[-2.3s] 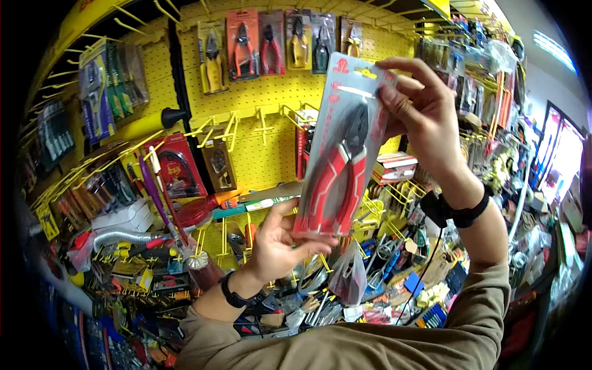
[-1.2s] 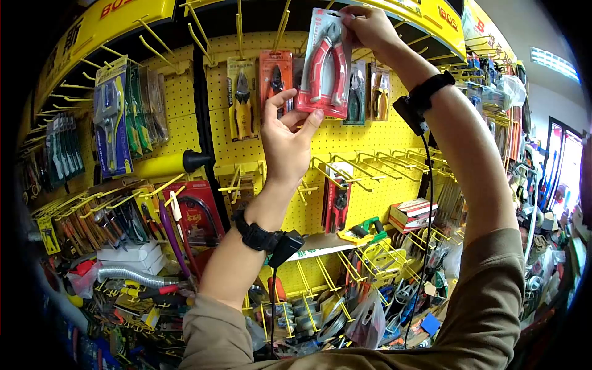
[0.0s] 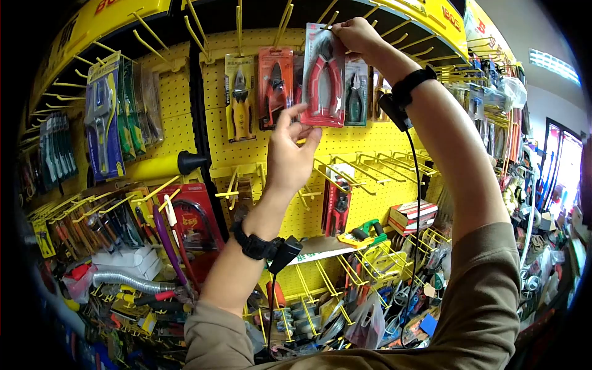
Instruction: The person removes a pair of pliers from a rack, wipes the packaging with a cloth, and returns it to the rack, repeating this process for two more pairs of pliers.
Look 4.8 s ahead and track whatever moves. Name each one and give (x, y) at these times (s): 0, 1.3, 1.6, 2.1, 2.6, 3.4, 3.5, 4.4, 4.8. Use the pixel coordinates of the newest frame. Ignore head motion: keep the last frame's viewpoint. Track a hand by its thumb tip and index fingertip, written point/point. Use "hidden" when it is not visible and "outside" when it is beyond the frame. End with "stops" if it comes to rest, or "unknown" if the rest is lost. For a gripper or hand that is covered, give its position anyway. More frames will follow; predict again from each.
red-handled pliers in grey blister pack: (324, 76) (301, 97) stops
blue cloth: hidden hidden outside outside outside outside outside outside (384, 350)
left hand: (320, 127)/(308, 104) (336, 182)/(330, 171) (382, 218)/(382, 208) (434, 331)/(434, 328) (390, 361)/(389, 357) (368, 362)/(369, 356) (367, 362)/(369, 355) (371, 362)/(368, 363) (382, 352)/(388, 352)
right hand: (330, 23)/(330, 33) (379, 89)/(381, 88) (504, 247)/(501, 243) (466, 358)/(465, 361) outside outside outside outside (383, 360)/(384, 348)

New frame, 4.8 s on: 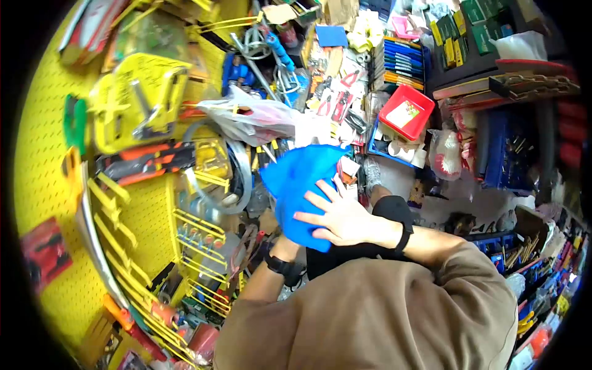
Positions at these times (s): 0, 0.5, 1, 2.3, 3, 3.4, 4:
red-handled pliers in grey blister pack: (308, 181) (265, 311) (264, 351) (324, 327) (314, 307) (310, 329) hidden
blue cloth: (303, 190) (244, 280) (259, 355) (460, 279) (360, 300) (434, 153) hidden
left hand: (303, 203)/(312, 181) (252, 346)/(277, 303) outside/(270, 340) (264, 368)/(304, 335) (316, 300)/(320, 301) (266, 366)/(291, 340) outside
right hand: (316, 233)/(298, 213) (244, 312)/(221, 242) outside/(251, 354) (448, 307)/(451, 219) (360, 286)/(350, 290) (406, 178)/(380, 140) outside

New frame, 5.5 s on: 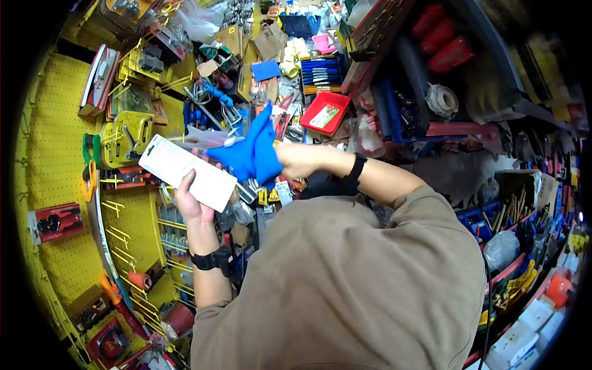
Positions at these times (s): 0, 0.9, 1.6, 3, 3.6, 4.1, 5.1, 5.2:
red-handled pliers in grey blister pack: (188, 172) (185, 198) (130, 240) (78, 306) (77, 321) hidden hidden hidden
blue cloth: (252, 153) (328, 124) stops
left hand: (192, 168)/(189, 148) (164, 204)/(173, 180) (109, 272)/(118, 222) (89, 351)/(80, 308) unknown
right hand: (279, 172)/(267, 171) (254, 216)/(223, 183) (170, 263)/(153, 275) unknown

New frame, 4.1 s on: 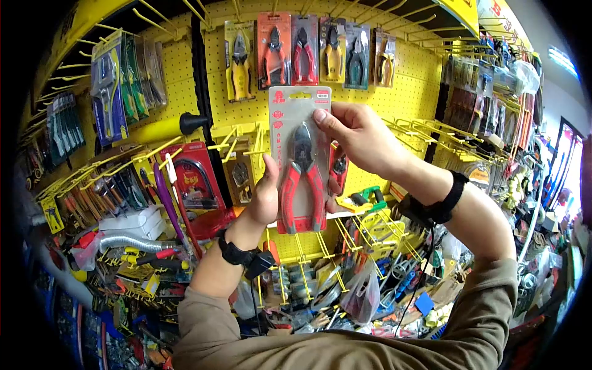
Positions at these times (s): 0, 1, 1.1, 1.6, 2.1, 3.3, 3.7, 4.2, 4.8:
red-handled pliers in grey blister pack: (301, 159) (328, 25) (329, 26) (322, 41) (315, 51) (338, 91) hidden hidden hidden
left hand: (253, 148)/(330, 153) (303, 67)/(303, 55) (304, 65)/(304, 53) (312, 102)/(309, 85) (330, 136)/(323, 117) (403, 233)/(404, 227) (431, 309)/(430, 308) (386, 345)/(383, 343) (355, 360)/(350, 355)
right hand: (314, 113)/(314, 130) outside/(338, 2) outside/(338, 2) outside/(334, 15) (316, 28)/(322, 30) (496, 249)/(494, 252) (464, 332)/(462, 337) outside outside

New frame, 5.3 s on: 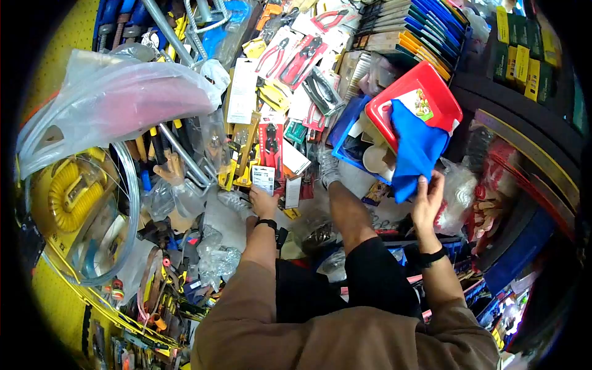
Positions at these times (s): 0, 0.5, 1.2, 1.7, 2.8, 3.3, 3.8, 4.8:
black pliers in green and white blister pack: (264, 182) (266, 178) (208, 299) hidden hidden hidden hidden outside
blue cloth: (416, 148) (447, 184) hidden hidden hidden hidden hidden hidden
right hand: (423, 175)/(427, 172) (490, 198)/(471, 176) unknown

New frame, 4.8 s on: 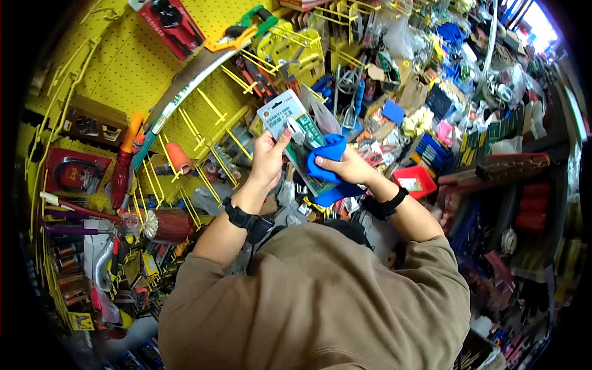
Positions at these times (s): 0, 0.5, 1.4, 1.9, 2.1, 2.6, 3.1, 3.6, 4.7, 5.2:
black pliers in green and white blister pack: (298, 143) (314, 135) (359, 102) (335, 110) (325, 114) (357, 135) (352, 134) (364, 131) (385, 151) (408, 149)
blue cloth: (329, 168) (420, 180) (388, 142) (411, 139) (464, 140) (373, 128) (377, 153) (372, 170) (430, 191) hidden
left hand: (287, 127)/(293, 122) (292, 119)/(301, 117) (350, 121)/(342, 98) (310, 96)/(358, 86) (291, 92)/(345, 88) (355, 121)/(374, 121) (337, 95)/(366, 107) (351, 101)/(378, 116) (379, 119)/(402, 130) (389, 108)/(434, 128)
right hand: (316, 159)/(315, 150) (447, 180)/(435, 183) (362, 159)/(363, 135) (389, 156)/(388, 132) (442, 161)/(419, 138) (354, 170)/(354, 131) (378, 197)/(369, 163) (364, 193)/(363, 182) (411, 205)/(414, 201) (452, 126)/(440, 111)

